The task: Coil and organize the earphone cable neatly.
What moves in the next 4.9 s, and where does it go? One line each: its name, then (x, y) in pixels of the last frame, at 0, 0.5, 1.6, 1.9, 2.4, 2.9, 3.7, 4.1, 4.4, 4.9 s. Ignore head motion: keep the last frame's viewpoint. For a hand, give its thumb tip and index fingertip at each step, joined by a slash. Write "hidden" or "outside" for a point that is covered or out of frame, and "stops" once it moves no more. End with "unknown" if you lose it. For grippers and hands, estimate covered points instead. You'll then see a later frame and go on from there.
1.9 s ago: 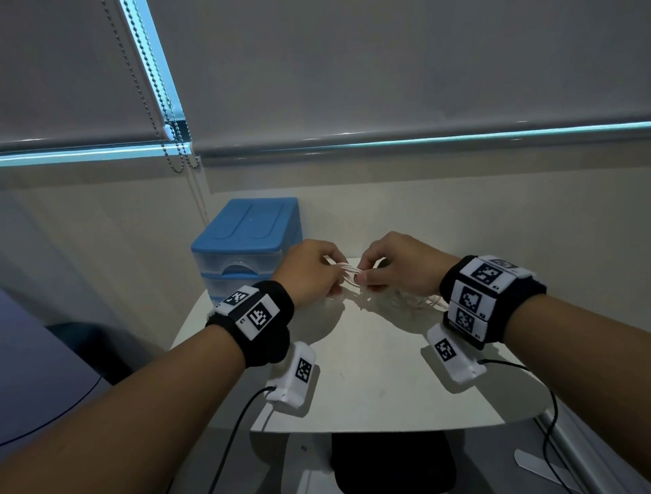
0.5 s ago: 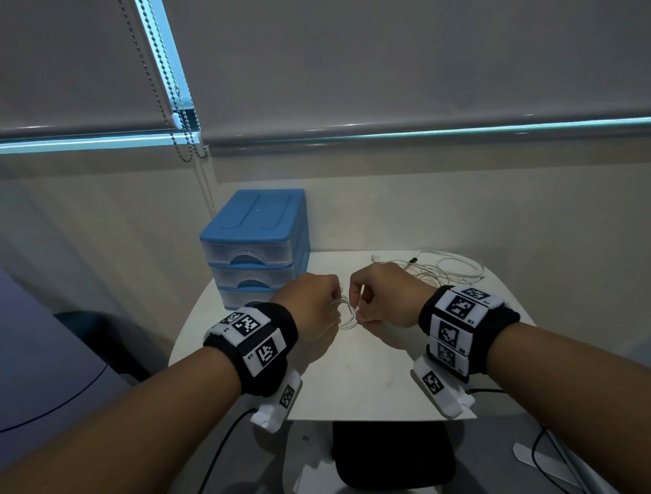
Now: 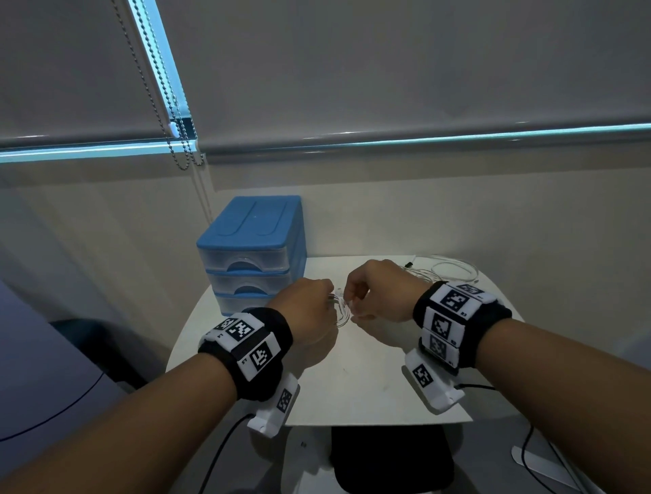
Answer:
cream earphones with black splitter: (423, 273) (438, 288) (489, 265) (468, 270) (490, 265) (479, 271) (476, 238) (479, 229) (473, 237) (441, 188)
left hand: (332, 301)/(327, 304) (400, 292)/(402, 274) (407, 235)/(402, 255) (411, 203)/(407, 220) (427, 221)/(426, 228) (416, 205)/(425, 209) (413, 172)/(402, 142) (402, 180)/(397, 161) (417, 151)/(435, 163) (393, 149)/(403, 174)
right hand: (354, 309)/(349, 304) (433, 286)/(439, 279) (471, 119)/(476, 123) (456, 201)/(461, 205) (442, 164)/(445, 171) (444, 178)/(439, 170) (441, 190)/(446, 209) (455, 130)/(452, 137) (420, 142)/(427, 148) (475, 93)/(480, 104)

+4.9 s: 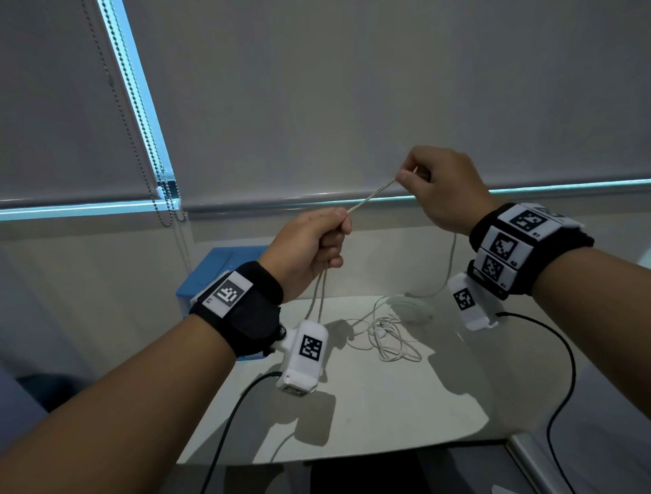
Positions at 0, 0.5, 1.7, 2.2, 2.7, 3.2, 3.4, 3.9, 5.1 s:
cream earphones with black splitter: (351, 255) (344, 271) (319, 205) (307, 185) (295, 213) (291, 241) (302, 237) (300, 243) (306, 239)
left hand: (340, 213)/(347, 233) (331, 220)/(350, 231) (275, 192)/(301, 187) (255, 184)/(283, 178) (263, 188)/(284, 181) (302, 220)/(315, 229) (306, 213)/(321, 234) (302, 202)/(327, 222) (305, 205)/(329, 221)
right hand: (401, 170)/(405, 179) (351, 254)/(342, 239) (346, 226)/(346, 248) (351, 203)/(354, 215) (328, 250)/(328, 265) (296, 237)/(311, 256) (313, 212)/(343, 223) (324, 199)/(339, 222) (311, 189)/(331, 211)

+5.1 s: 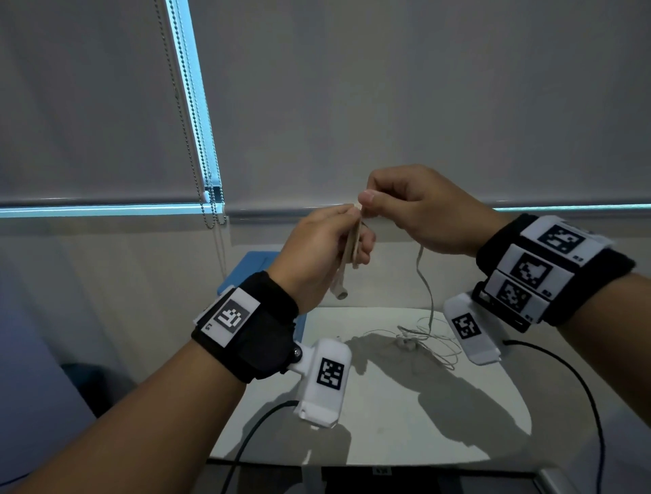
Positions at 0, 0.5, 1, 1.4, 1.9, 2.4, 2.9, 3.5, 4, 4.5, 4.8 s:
cream earphones with black splitter: (351, 244) (341, 229) (348, 226) (350, 230) (357, 236) (335, 237) (330, 231) (329, 228) (359, 238) (347, 242) (339, 242)
left hand: (352, 212)/(374, 229) (335, 198)/(362, 200) (343, 214)/(360, 223) (346, 202)/(370, 220) (350, 201)/(361, 234) (334, 209)/(358, 206) (327, 223)/(337, 247) (334, 200)/(350, 190) (362, 226)/(364, 259) (332, 207)/(335, 233) (322, 204)/(330, 228)
right hand: (359, 197)/(377, 219) (379, 230)/(395, 251) (363, 223)/(377, 245) (380, 211)/(389, 235) (363, 246)/(357, 233) (361, 237)/(351, 258) (345, 244)/(356, 272) (356, 257)/(368, 281) (368, 225)/(381, 239) (365, 227)/(351, 247) (340, 226)/(339, 246)

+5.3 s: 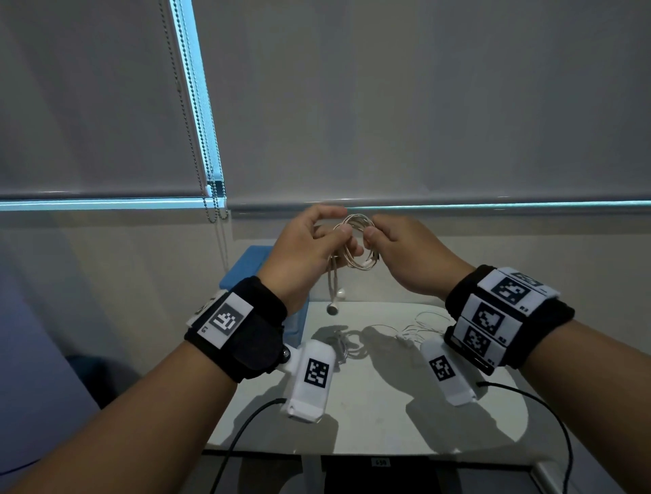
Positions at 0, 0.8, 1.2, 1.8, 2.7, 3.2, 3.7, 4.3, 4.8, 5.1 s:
cream earphones with black splitter: (356, 242) (349, 243) (345, 241) (348, 234) (338, 239) (351, 257) (360, 280) (351, 296) (355, 312) (357, 313)
left hand: (346, 227)/(348, 214) (336, 218)/(355, 211) (332, 216)/(347, 212) (332, 217)/(347, 208) (320, 223)/(336, 212) (341, 238)/(350, 220) (354, 263)/(355, 270) (342, 294)/(346, 304) (339, 318)/(337, 323) (338, 321)/(336, 329)
right hand: (366, 225)/(368, 249) (367, 243)/(362, 254) (346, 230)/(341, 237) (358, 235)/(355, 219) (347, 273)/(348, 247) (359, 257)/(357, 251) (368, 277)/(370, 274) (361, 302)/(360, 296) (367, 321)/(360, 318) (371, 326)/(358, 324)

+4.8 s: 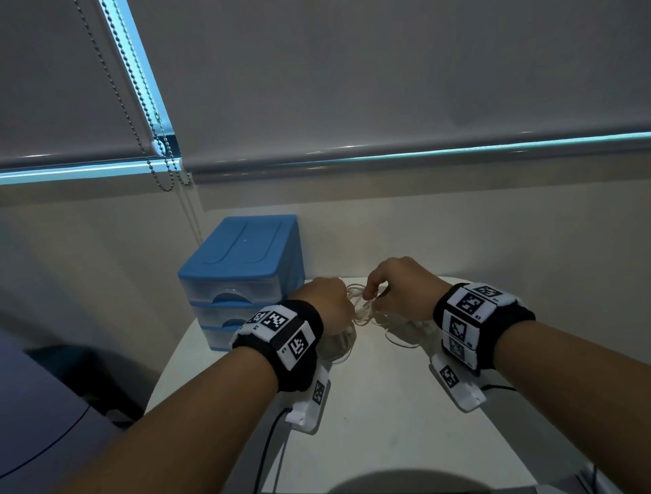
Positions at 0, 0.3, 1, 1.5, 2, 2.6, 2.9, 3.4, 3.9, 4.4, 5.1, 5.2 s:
thin white earphones: (401, 334) (401, 334) (401, 334) (449, 332) (462, 312) (453, 223) (467, 129) (461, 179) (431, 252) (442, 229) (427, 208) (433, 217)
left hand: (339, 302)/(337, 307) (339, 305)/(338, 314) (396, 295)/(400, 289) (435, 334)/(438, 331) (434, 299)/(434, 306) (439, 159)/(459, 154) (435, 250)/(427, 197) (421, 230)/(428, 274) (400, 203)/(428, 210) (425, 193)/(439, 206) (392, 185)/(405, 215) (399, 191)/(413, 218)
right hand: (374, 304)/(366, 301) (380, 310)/(364, 308) (436, 318)/(426, 303) (460, 316)/(475, 324) (484, 198)/(484, 215) (430, 240)/(439, 275) (465, 73)/(461, 129) (496, 45)/(497, 80) (457, 269)/(453, 272) (430, 210)/(426, 211) (484, 195)/(454, 181) (440, 207)/(418, 206)

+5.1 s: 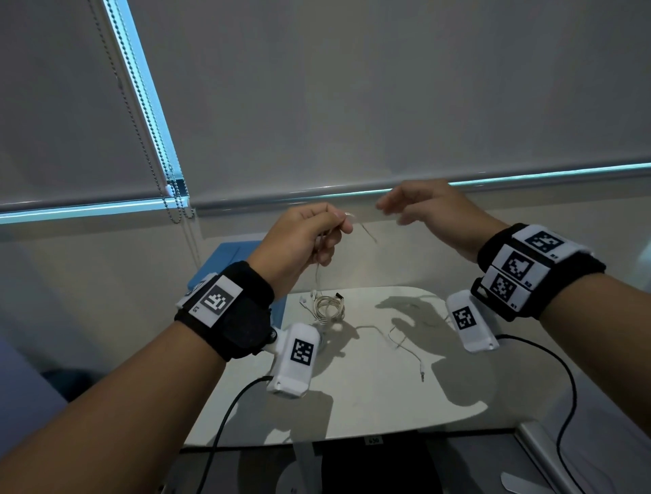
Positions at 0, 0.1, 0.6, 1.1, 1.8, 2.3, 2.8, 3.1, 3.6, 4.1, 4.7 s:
thin white earphones: (361, 229) (366, 235) (342, 234) (341, 227) (345, 273) (326, 271) (290, 294) (305, 285) (330, 275) (338, 278) (321, 279)
left hand: (340, 216)/(348, 234) (344, 219)/(353, 235) (332, 241)/(344, 261) (330, 242)/(329, 265) (334, 269)/(342, 288) (307, 264)/(313, 286) (280, 260)/(284, 242) (305, 274)/(320, 259) (319, 273)/(345, 280) (329, 286)/(356, 288) (323, 279)/(345, 258)
right hand: (403, 220)/(382, 212) (372, 229)/(359, 228) (357, 210)/(359, 232) (367, 179)/(372, 198) (352, 279)/(326, 265) (347, 276)/(350, 295) (321, 317)/(334, 343) (324, 284)/(340, 311) (349, 252)/(359, 276) (353, 232)/(359, 256) (349, 251)/(354, 274)

